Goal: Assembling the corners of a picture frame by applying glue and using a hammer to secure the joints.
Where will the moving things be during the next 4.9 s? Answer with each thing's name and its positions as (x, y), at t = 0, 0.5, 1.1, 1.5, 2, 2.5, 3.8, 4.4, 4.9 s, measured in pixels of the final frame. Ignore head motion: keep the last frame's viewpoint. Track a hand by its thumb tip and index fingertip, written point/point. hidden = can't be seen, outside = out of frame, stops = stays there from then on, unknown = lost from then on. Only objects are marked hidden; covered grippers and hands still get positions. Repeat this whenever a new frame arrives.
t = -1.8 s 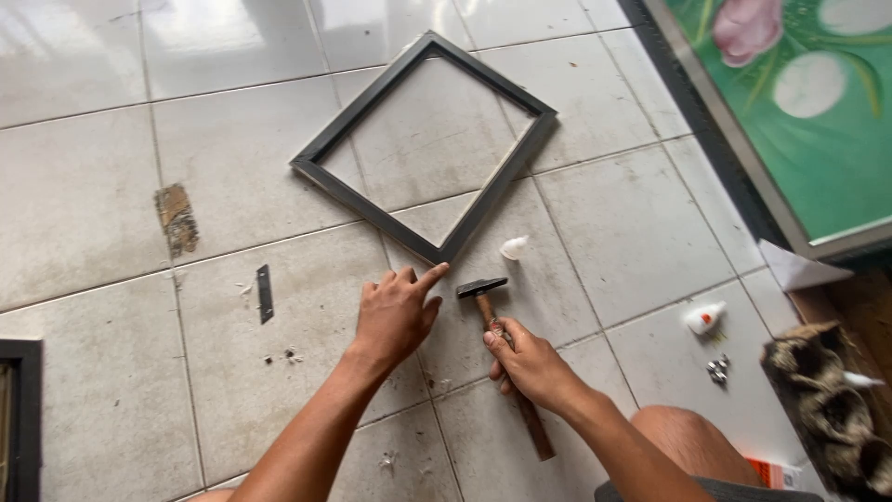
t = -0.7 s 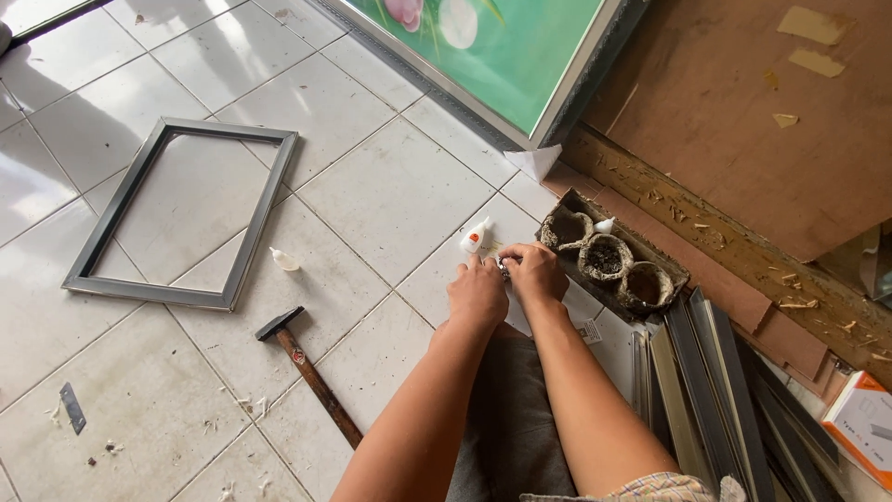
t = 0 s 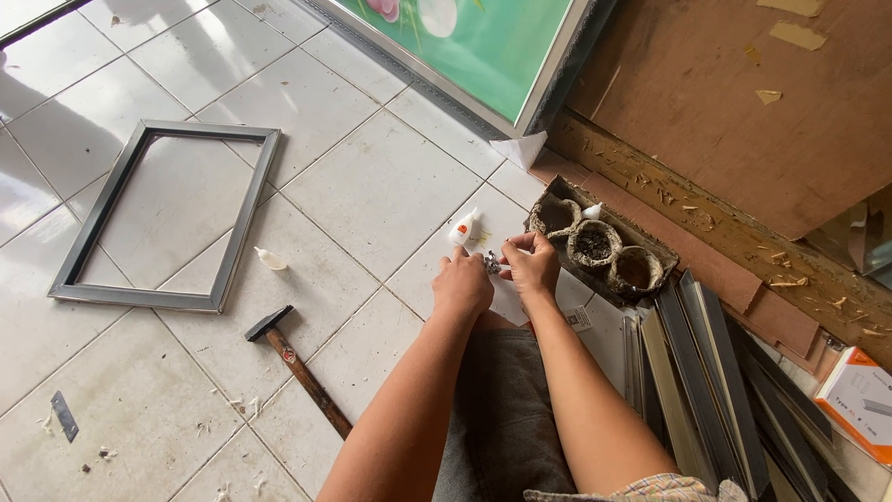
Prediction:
small metal V-nail: hidden hidden (497, 244) (351, 236) (177, 286) (163, 297) (154, 305) stops
left hand: (475, 283)/(477, 271) (476, 281)/(478, 270) (474, 283)/(472, 271) (333, 284)/(341, 254) (183, 327)/(174, 295) (184, 349)/(165, 304) (182, 355)/(159, 312) (194, 354)/(160, 310) (190, 354)/(173, 310)
right hand: (505, 248)/(509, 245) (498, 254)/(496, 255) (494, 246)/(494, 246) (356, 235)/(357, 224) (202, 287)/(182, 283) (182, 293)/(155, 265) (171, 306)/(156, 283) (167, 305)/(161, 270) (230, 370)/(245, 358)

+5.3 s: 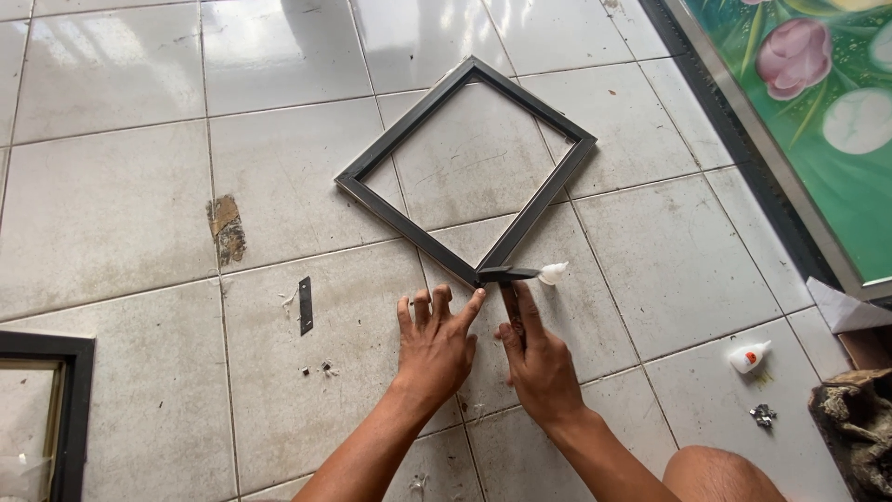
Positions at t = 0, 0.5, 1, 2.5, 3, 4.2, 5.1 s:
rectangular picture frame: (467, 170) (467, 170) (467, 170) (467, 170) (467, 170) (389, 205) (403, 179)
wooden-handled hammer: (524, 349) (528, 337) (521, 342) (539, 373) (518, 350) (487, 491) (487, 491)
left hand: (463, 335)/(475, 288) (461, 333)/(473, 289) (460, 332)/(475, 284) (480, 325)/(459, 288) (475, 333)/(470, 289) (301, 271)/(331, 260) (433, 268)/(415, 260)
right hand: (500, 329)/(520, 276) (504, 311)/(504, 260) (499, 319)/(498, 270) (515, 329)/(510, 330) (494, 314)/(490, 280) (531, 274)/(510, 296) (488, 292)/(471, 301)

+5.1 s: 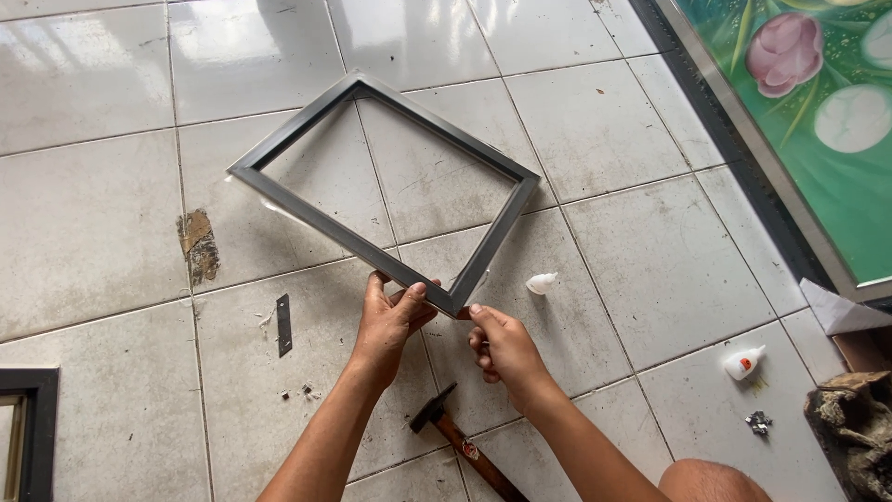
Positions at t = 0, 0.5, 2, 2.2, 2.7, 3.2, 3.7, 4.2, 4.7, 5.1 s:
rectangular picture frame: (387, 188) (409, 182) (402, 162) (397, 161) (415, 170) (427, 183) stops
left hand: (419, 284)/(401, 275) (436, 293)/(412, 260) (432, 300)/(421, 261) (428, 304)/(419, 250) (427, 321)/(422, 278) (665, 434)/(672, 423) (784, 457)/(782, 430) (770, 460)/(775, 435) (738, 433)/(741, 414) (749, 432)/(755, 413)
right hand: (477, 309)/(459, 317) (484, 304)/(488, 310) (468, 317)/(467, 316) (449, 327)/(463, 290) (446, 369)/(441, 342) (855, 448)/(834, 439) (844, 467)/(845, 449) (828, 447)/(831, 443) (805, 430)/(795, 419) (796, 429)/(786, 424)

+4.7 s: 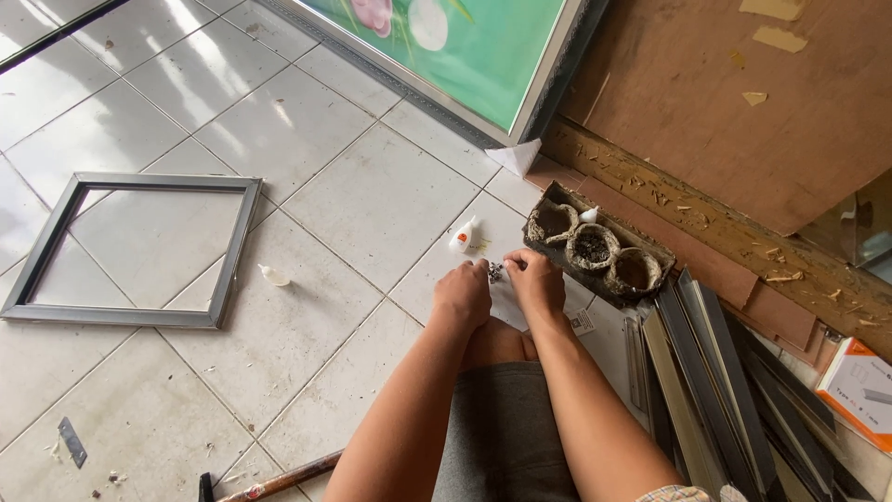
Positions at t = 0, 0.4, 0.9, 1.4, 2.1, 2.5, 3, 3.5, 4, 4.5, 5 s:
wooden-handled hammer: (279, 484) (279, 484) (279, 484) (279, 484) (279, 484) (279, 484) (274, 413) (248, 331) (207, 319) (203, 326) (225, 349)
small metal V-nail: hidden (498, 268) (235, 330) (203, 308) (193, 306) (191, 306) stops
left hand: (477, 294)/(480, 279) (481, 290)/(483, 274) (253, 318)/(265, 324) (203, 352)/(202, 319) (205, 355)/(202, 318) (213, 364)/(228, 348) (171, 345)/(176, 327) (194, 353)/(199, 309) (204, 359)/(207, 308) (205, 357)/(208, 307) (207, 351)/(206, 308)
right hand: (510, 267)/(506, 263) (504, 269)/(502, 269) (231, 337)/(237, 331) (206, 310)/(194, 303) (197, 303)/(180, 268) (200, 363)/(215, 344) (226, 437)/(250, 423) (213, 318)/(193, 299) (195, 314)/(164, 283) (198, 317)/(174, 287) (220, 331)/(233, 301)

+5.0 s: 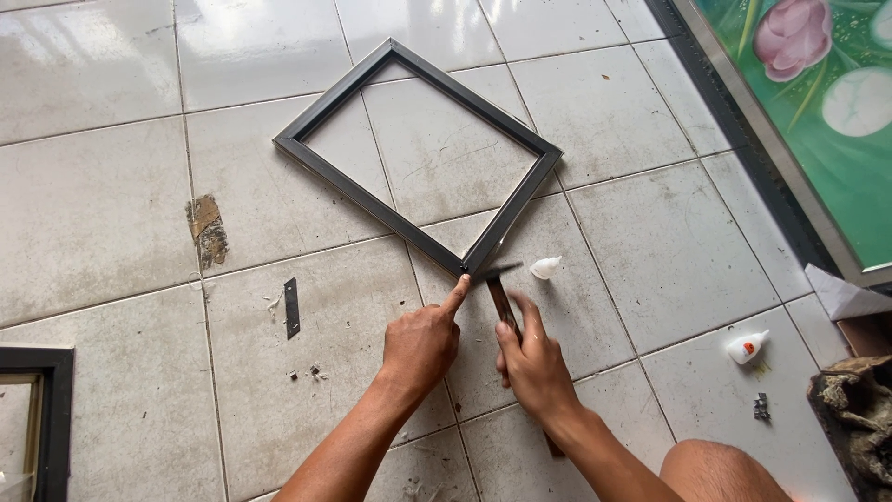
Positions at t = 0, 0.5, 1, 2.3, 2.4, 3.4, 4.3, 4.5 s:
wooden-handled hammer: (520, 357) (492, 421) stops
flat metal cutter blade: (291, 308) (291, 308) (291, 308) (291, 308) (291, 308) (320, 315) (489, 277) (483, 278)
left hand: (445, 320)/(461, 275) (448, 321)/(472, 285) (449, 327)/(474, 286) (448, 330)/(470, 291) (451, 327)/(469, 291) (285, 239)/(284, 229) (435, 289)/(440, 258) (434, 315)/(440, 273)
right hand: (501, 324)/(506, 291) (493, 304)/(503, 311) (478, 268)/(480, 268) (450, 236)/(464, 248) (454, 221)/(465, 245) (336, 303)/(334, 297) (491, 279)/(502, 266) (485, 279)/(491, 269)

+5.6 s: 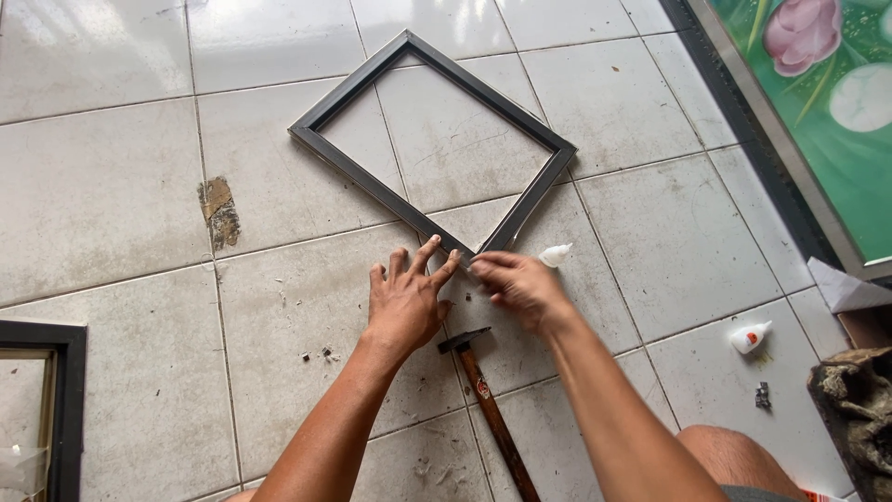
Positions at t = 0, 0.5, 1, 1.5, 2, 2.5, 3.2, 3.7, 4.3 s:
rectangular picture frame: (435, 149) (435, 149) (415, 130) (472, 60) (438, 153) (431, 156) (426, 154) (450, 103) (627, 117)
flat metal cutter blade: (485, 283) (483, 310) (482, 321) stops
left hand: (441, 306)/(452, 259) (442, 297)/(447, 247) (402, 232)/(394, 241) (417, 216)/(422, 207) (446, 241)/(414, 234) (441, 250)/(410, 239) (439, 247)/(424, 247) (447, 244)/(424, 228) (449, 271)/(442, 193)
right hand: (475, 266)/(478, 258) (492, 288)/(494, 283) (416, 221)/(425, 218) (504, 169)/(512, 124) (491, 240)/(478, 234) (496, 230)/(490, 229) (476, 237)/(480, 258) (477, 239)/(465, 242) (471, 263)/(475, 265)

